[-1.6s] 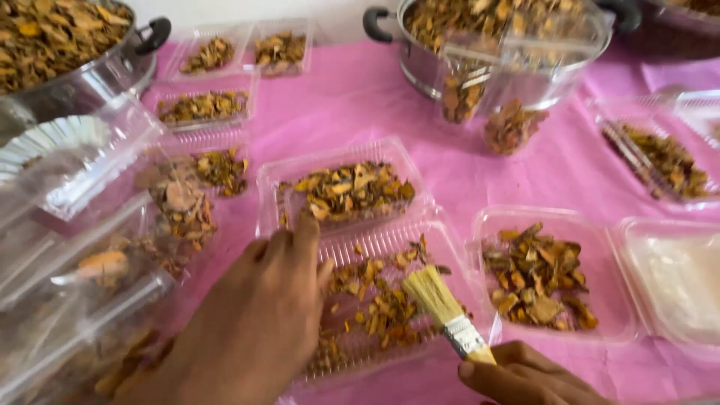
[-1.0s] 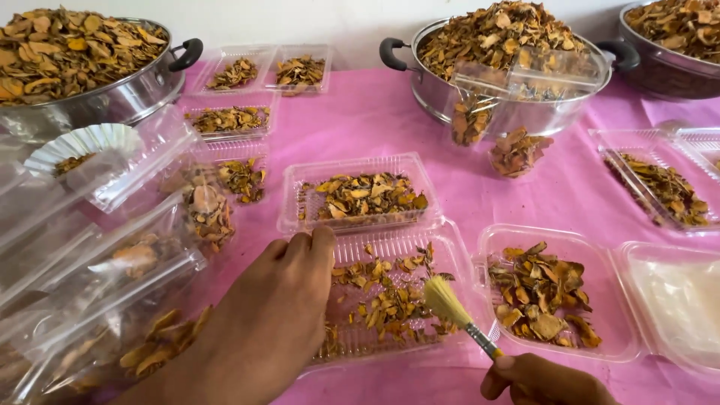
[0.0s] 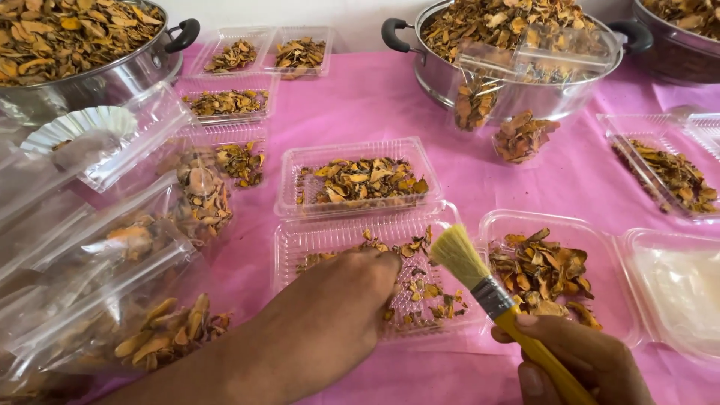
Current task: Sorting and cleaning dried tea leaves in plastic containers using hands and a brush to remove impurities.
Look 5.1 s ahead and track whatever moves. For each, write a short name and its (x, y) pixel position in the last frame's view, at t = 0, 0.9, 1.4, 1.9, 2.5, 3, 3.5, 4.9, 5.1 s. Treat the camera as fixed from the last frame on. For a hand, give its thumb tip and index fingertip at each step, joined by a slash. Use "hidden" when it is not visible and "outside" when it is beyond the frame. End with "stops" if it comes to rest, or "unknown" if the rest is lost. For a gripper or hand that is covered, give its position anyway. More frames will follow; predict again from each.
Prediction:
yellow-handled paintbrush: (512, 322) (505, 325) (505, 324) (511, 334) (553, 259) (480, 278) (585, 315) (603, 256) (485, 306)
small dried leaf piece: hidden hidden hidden (412, 247) (423, 268) (434, 288) hidden hidden hidden
left hand: (349, 309)/(372, 315) (356, 324)/(389, 331) (404, 266)/(382, 296) (412, 263)/(386, 298) (414, 271)/(389, 303) (424, 291)/(433, 302) (415, 273)/(401, 286) (332, 297)/(351, 291) (323, 318)/(370, 300)
right hand: (524, 372)/(526, 324) (523, 371)/(518, 329) (525, 371)/(521, 323) (555, 305)/(515, 341) (512, 260)/(518, 270) (429, 291)/(436, 282) (560, 289)/(557, 338) (565, 274)/(553, 246) (476, 332)/(458, 315)

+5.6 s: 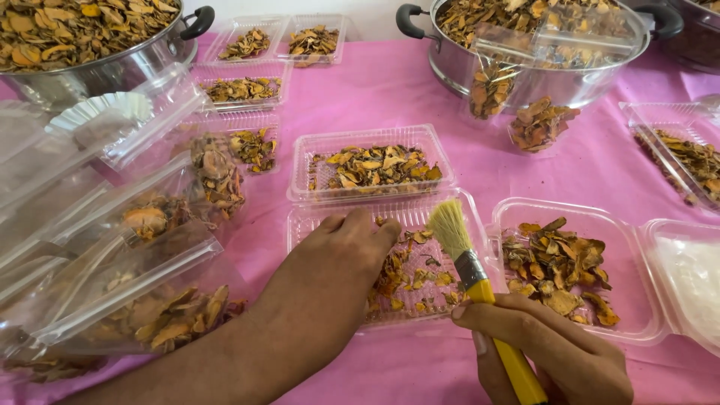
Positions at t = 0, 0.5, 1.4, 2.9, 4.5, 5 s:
yellow-handled paintbrush: (485, 301) (494, 302) (517, 316) (545, 293) hidden (524, 328)
left hand: (339, 278)/(393, 239) (375, 260)/(383, 263) (416, 236)/(404, 260) (415, 240)/(403, 259) (395, 257)/(430, 253) (355, 296)/(381, 302)
right hand: (481, 323)/(459, 319) (500, 327)/(472, 315) (530, 307)/(506, 336) (555, 309)/(518, 306) unknown

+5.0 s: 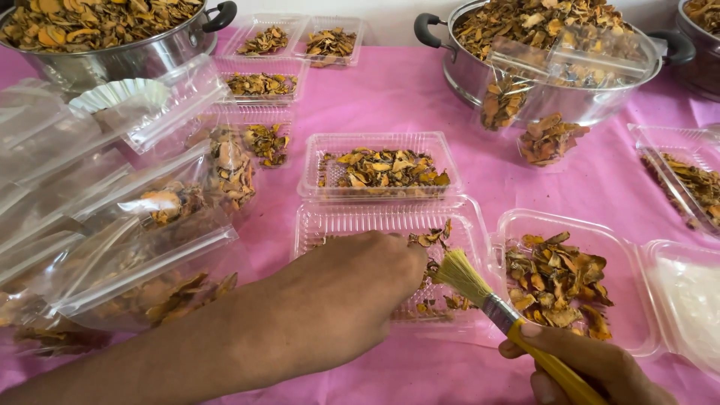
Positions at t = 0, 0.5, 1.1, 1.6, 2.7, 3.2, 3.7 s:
yellow-handled paintbrush: (521, 334) (532, 351) (566, 346) (503, 270) (490, 269) (571, 354) (515, 267)
small dried leaf piece: hidden hidden hidden (443, 271) (446, 282) (428, 250) (453, 276)
left hand: (361, 289)/(386, 297) (435, 272)/(417, 292) (419, 257)/(406, 278) (434, 265)/(421, 291) (445, 286)/(448, 291) (423, 262)/(418, 264) (442, 290)/(434, 296)
right hand: (526, 321)/(498, 359) (532, 342)/(509, 365) (532, 348)/(532, 369) (479, 294)/(468, 265) (450, 314)/(455, 273) (551, 327)/(556, 379) (456, 281)/(470, 257)

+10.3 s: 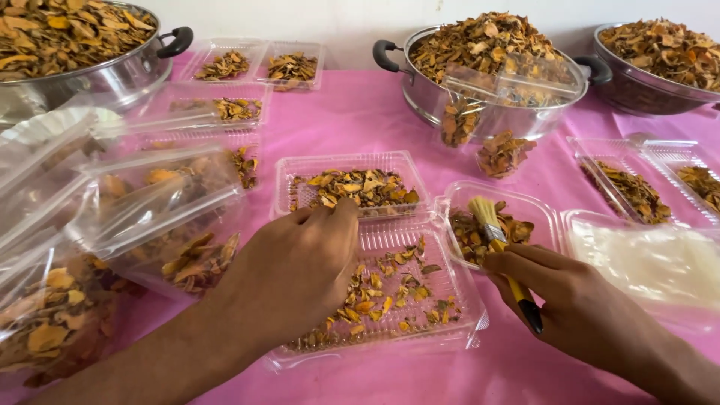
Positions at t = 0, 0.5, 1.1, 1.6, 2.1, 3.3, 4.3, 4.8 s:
yellow-handled paintbrush: (506, 264) (520, 273) (533, 273) (486, 174) (494, 244) (524, 199) (523, 184) (511, 224)
small dried leaf piece: hidden hidden hidden hidden hidden (386, 245) (384, 245) (363, 237)
left hand: (328, 245)/(340, 253) (332, 240)/(330, 248) (326, 246)/(331, 246) (382, 270)/(374, 259) (371, 277)/(354, 283) (368, 247)/(356, 267) (369, 243)/(365, 263) (356, 208)/(354, 240)
right hand: (500, 282)/(482, 264) (519, 297)/(499, 280) (527, 325)/(501, 282) (463, 176)/(435, 176) (483, 234)/(456, 223) (526, 179)/(490, 197) (535, 163)/(500, 178) (545, 213)/(497, 196)

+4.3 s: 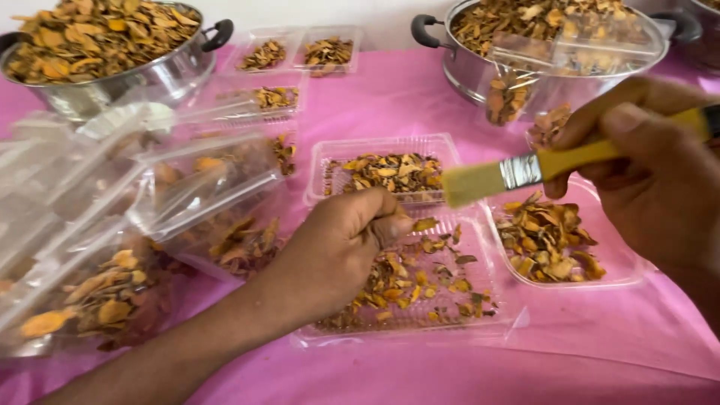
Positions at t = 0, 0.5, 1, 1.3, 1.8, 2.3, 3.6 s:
yellow-handled paintbrush: (585, 155) (570, 200) (568, 200) (469, 207) (591, 122) (567, 197) (554, 268)
small dried leaf piece: (424, 225) (402, 216) (395, 200) (426, 232) hidden hidden hidden
left hand: (408, 223)/(405, 244) (395, 186)/(393, 220) (383, 176)/(397, 201) (422, 212)/(418, 251) (362, 280)/(407, 252) (409, 235)/(397, 260) (400, 206)/(402, 223)
right hand: (601, 130)/(557, 150) (614, 186)/(553, 170) (557, 191)/(519, 184) (436, 243)/(431, 211) (550, 148)/(549, 150) (544, 189)/(514, 179) (542, 251)/(506, 235)

